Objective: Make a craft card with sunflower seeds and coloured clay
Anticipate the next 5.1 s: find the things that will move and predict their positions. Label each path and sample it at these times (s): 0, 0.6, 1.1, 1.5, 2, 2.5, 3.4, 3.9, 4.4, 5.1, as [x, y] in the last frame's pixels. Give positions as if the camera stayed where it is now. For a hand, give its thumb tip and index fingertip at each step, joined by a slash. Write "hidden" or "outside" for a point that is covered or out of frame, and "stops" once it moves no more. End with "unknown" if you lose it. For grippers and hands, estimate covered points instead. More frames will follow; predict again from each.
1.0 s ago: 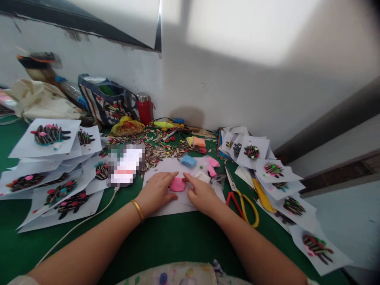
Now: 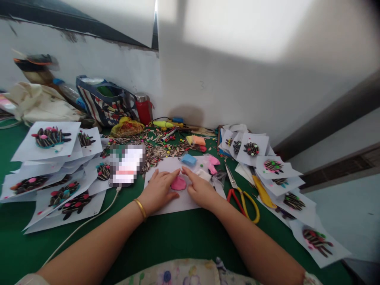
left hand: [177, 194]/[181, 171] [178, 195]/[182, 171] [177, 192]/[182, 171] [176, 192]/[181, 171] [174, 192]/[178, 170] [176, 195]/[182, 172] [173, 190]/[176, 171] [173, 193]/[175, 174] [172, 195]/[175, 177] [173, 191]/[178, 173]

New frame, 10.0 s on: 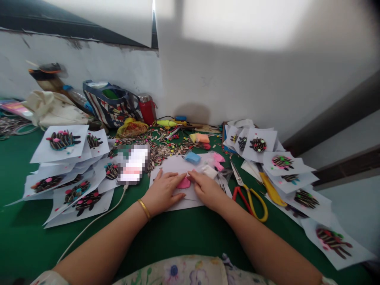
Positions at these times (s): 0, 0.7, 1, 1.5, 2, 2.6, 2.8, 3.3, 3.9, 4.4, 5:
right hand: [197, 184]/[187, 171] [198, 189]/[189, 178] [200, 186]/[190, 174] [192, 189]/[196, 184] [189, 187]/[196, 184] [190, 182]/[197, 182] [188, 185]/[196, 184] [188, 181]/[195, 182] [194, 197]/[184, 190] [190, 199]/[181, 191] [184, 199]/[177, 188]

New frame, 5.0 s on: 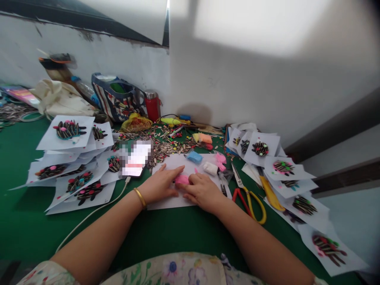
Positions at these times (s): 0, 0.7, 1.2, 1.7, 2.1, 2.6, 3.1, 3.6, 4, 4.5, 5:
left hand: [178, 192]/[186, 168] [179, 193]/[186, 168] [179, 191]/[186, 168] [178, 193]/[186, 167] [177, 193]/[186, 171] [178, 194]/[187, 174] [181, 192]/[189, 173] [183, 195]/[190, 178] [182, 184]/[187, 170] [180, 181]/[183, 169] [179, 183]/[181, 169]
right hand: [184, 196]/[178, 185] [180, 194]/[176, 182] [179, 190]/[177, 179] [190, 180]/[185, 172] [192, 181]/[187, 174] [191, 183]/[185, 175] stops

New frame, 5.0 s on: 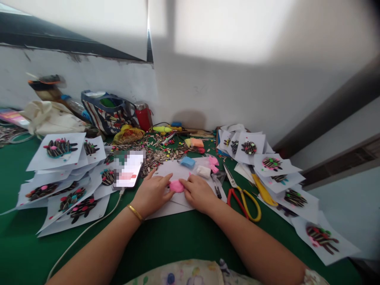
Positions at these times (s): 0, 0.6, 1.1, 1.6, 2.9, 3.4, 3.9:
left hand: [173, 191]/[175, 176] [173, 189]/[176, 174] [175, 194]/[177, 175] [173, 196]/[176, 174] [171, 193]/[173, 177] [172, 194]/[175, 178] [177, 199]/[182, 182]
right hand: [185, 190]/[179, 180] [179, 188]/[181, 175] [176, 190]/[181, 173] [181, 193]/[173, 188] [182, 194]/[173, 186] [187, 186]/[180, 180] [186, 188]/[180, 183]

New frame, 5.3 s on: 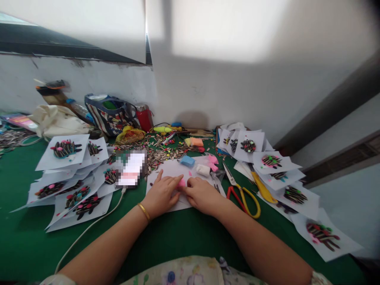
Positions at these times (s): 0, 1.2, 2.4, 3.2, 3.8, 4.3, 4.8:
white card with pink clay: [181, 184] [175, 170] [179, 175] [177, 179] [176, 179] [177, 179] [167, 166]
left hand: [178, 193]/[185, 177] [161, 163]/[159, 165] [174, 174]/[176, 169] [173, 174]/[176, 170] [177, 179]/[177, 171] [175, 176]/[177, 172] [163, 165]/[166, 162]
right hand: [187, 196]/[180, 188] [190, 179]/[194, 162] [186, 182]/[184, 180] [183, 187]/[179, 182] [182, 190]/[176, 184] [182, 188]/[178, 182] [189, 189]/[185, 189]

